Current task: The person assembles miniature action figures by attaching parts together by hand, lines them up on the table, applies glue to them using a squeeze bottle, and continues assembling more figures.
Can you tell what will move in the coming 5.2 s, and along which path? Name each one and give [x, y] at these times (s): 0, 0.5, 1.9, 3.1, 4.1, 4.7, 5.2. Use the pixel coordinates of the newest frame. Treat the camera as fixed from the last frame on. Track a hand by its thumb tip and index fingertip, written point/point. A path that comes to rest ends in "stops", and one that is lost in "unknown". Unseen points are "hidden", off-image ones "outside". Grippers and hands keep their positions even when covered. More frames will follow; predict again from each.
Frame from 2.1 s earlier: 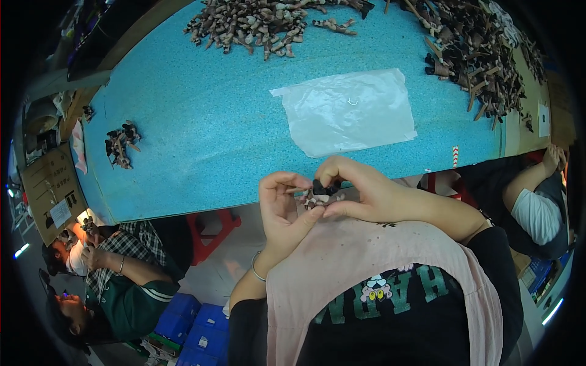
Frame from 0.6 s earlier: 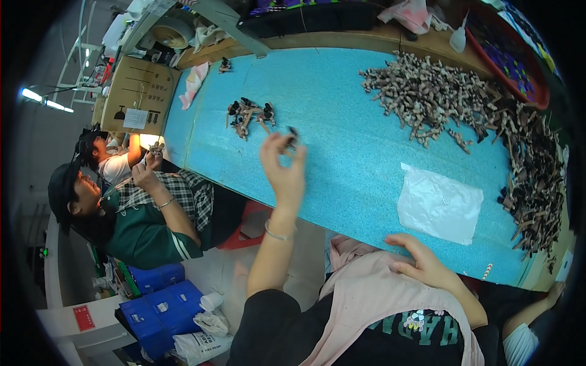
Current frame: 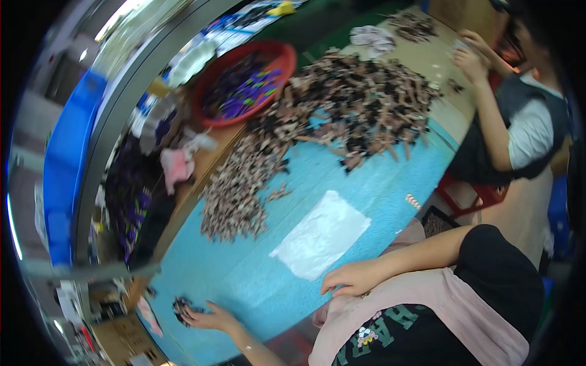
headless brown action figure: hidden [354, 161] [330, 284] [324, 282] stops
headless brown action figure: hidden hidden [365, 226] [337, 270] stops
left hand: [206, 301]/[186, 305] [349, 181]/[345, 157] [338, 284]/[322, 270] [351, 241]/[343, 238] [394, 259]/[389, 261] [389, 275]/[386, 275] [388, 279]/[388, 279]
right hand: [337, 295]/[326, 293] [363, 149]/[354, 133] [375, 232]/[360, 219] [372, 217]/[365, 218] [374, 207]/[368, 207] [376, 179]/[371, 177] [378, 186]/[374, 184]

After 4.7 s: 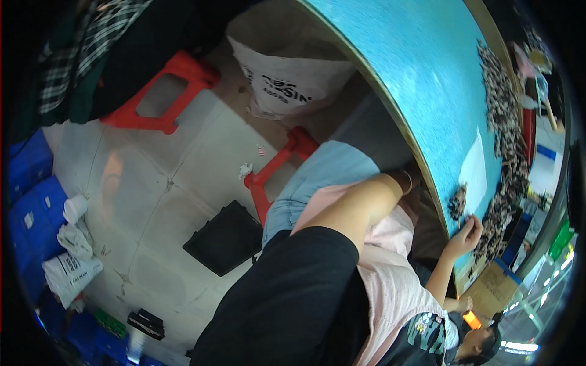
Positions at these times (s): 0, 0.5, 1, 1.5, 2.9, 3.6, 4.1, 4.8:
headless brown action figure: [458, 198] [458, 198] [458, 198] [458, 198] [458, 200] [447, 202] [454, 199] [454, 199]
headless brown action figure: hidden hidden hidden hidden [484, 200] [460, 217] [470, 219] [470, 219]
headless brown action figure: hidden hidden hidden hidden hidden hidden [481, 224] [479, 240]
left hand: [336, 222]/[330, 218] [327, 222]/[322, 219] [295, 127]/[289, 123] [339, 97]/[333, 94] [429, 213]/[462, 194] [421, 212]/[448, 197] [440, 201]/[444, 184] [442, 201]/[447, 187]
right hand: [472, 220]/[472, 216] [470, 223]/[469, 218] [454, 228]/[455, 224] [451, 224]/[453, 221] [464, 207]/[481, 194] [437, 234]/[452, 210] [469, 226]/[486, 220] [473, 248]/[478, 226]

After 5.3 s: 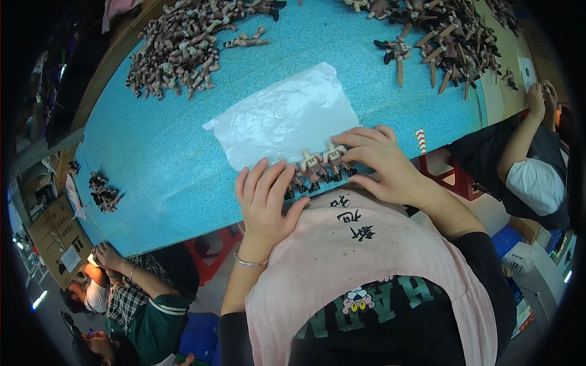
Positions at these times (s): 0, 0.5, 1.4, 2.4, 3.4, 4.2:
headless brown action figure: [395, 49] [389, 51] [351, 151] stops
headless brown action figure: hidden hidden hidden [400, 113] [375, 139] [375, 139]
headless brown action figure: hidden hidden hidden hidden [421, 50] [409, 132]
left hand: [305, 197]/[292, 168] [283, 199]/[272, 180] [272, 201]/[261, 183] [270, 195]/[265, 179] [267, 195]/[263, 179] [265, 200]/[257, 181]
right hand: [353, 182]/[346, 159] [382, 62]/[388, 43] [381, 145]/[371, 113] [415, 111]/[406, 102] [423, 62]/[420, 47] [419, 128]/[409, 111]

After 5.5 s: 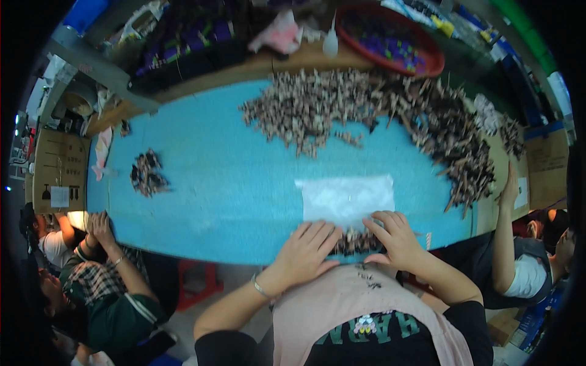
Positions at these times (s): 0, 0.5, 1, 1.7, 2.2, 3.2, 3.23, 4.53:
white glue squeeze bottle: [331, 44] [340, 43] [372, 160] [348, 248] [341, 247] [350, 242] [354, 241] [374, 243]
left hand: [335, 259]/[339, 229] [243, 235]/[241, 227] [237, 235]/[239, 229] [224, 234]/[228, 225] [225, 233]/[230, 226] [227, 230]/[231, 224] [230, 230]/[232, 225] [222, 231]/[227, 226]
right hand: [365, 261]/[367, 222] [329, 49]/[343, 31] [370, 165]/[367, 154] [341, 248]/[345, 241] [333, 249]/[337, 242] [346, 239]/[347, 234] [353, 235]/[354, 231] [362, 241]/[365, 238]

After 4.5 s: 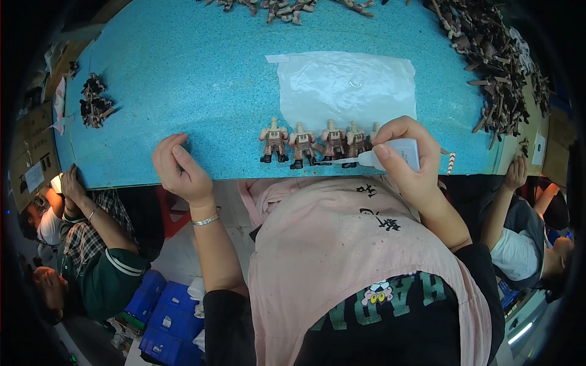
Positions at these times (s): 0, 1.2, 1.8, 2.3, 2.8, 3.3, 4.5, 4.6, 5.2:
white glue squeeze bottle: [396, 156] [424, 166] [416, 166] [415, 167] [439, 174] [430, 172] [446, 178] [446, 178] [467, 183]
right hand: [374, 148]/[378, 144] [403, 159]/[407, 154] [395, 160]/[398, 154] [395, 162]/[398, 155] [420, 166]/[424, 161] [412, 164]/[413, 158] [430, 168]/[433, 163] [431, 168]/[433, 163] [454, 171]/[457, 167]

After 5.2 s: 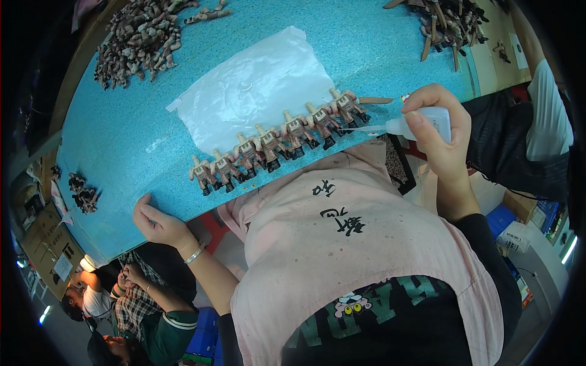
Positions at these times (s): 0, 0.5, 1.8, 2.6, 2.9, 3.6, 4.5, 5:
white glue squeeze bottle: [426, 124] [421, 126] [443, 124] outside outside hidden hidden hidden
small figure arm part: [208, 15] [208, 15] [208, 15] [208, 15] [208, 15] [220, 12] [279, 36] [261, 75]
right hand: [403, 118]/[406, 110] [399, 120]/[402, 113] [424, 115]/[426, 108] outside unknown

